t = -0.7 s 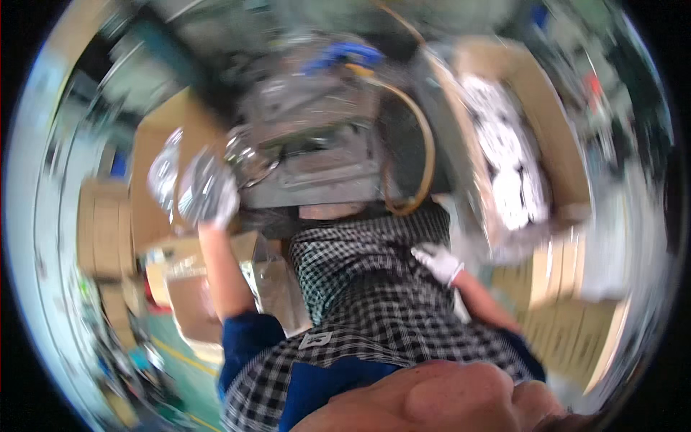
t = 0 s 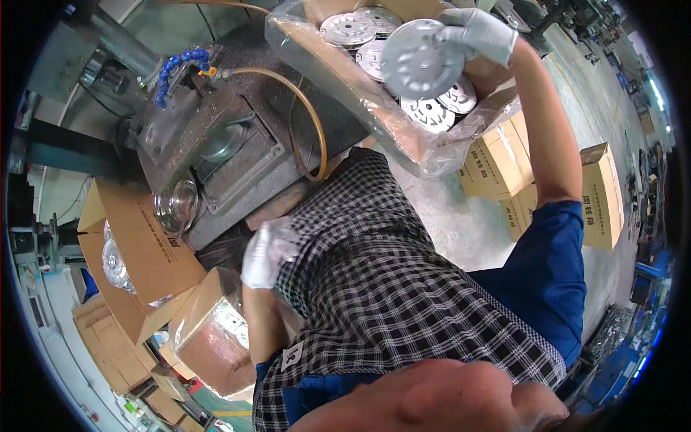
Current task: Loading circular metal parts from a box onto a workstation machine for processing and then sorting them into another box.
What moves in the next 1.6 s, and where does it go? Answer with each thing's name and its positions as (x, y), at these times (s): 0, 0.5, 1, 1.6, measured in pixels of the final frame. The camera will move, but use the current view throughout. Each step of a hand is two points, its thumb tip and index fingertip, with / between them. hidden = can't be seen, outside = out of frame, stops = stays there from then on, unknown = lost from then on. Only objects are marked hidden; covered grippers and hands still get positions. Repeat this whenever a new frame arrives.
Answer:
round silver metal disc: (284, 244) (224, 346) (242, 358) (259, 328)
round silver metal disc: (422, 59) (451, 91) hidden hidden
left hand: (262, 225)/(285, 220) (195, 347)/(205, 336) (211, 229)/(219, 226) (248, 333)/(251, 344)
right hand: (436, 42)/(431, 34) (437, 90)/(442, 79) (417, 71)/(420, 54) (351, 196)/(354, 187)

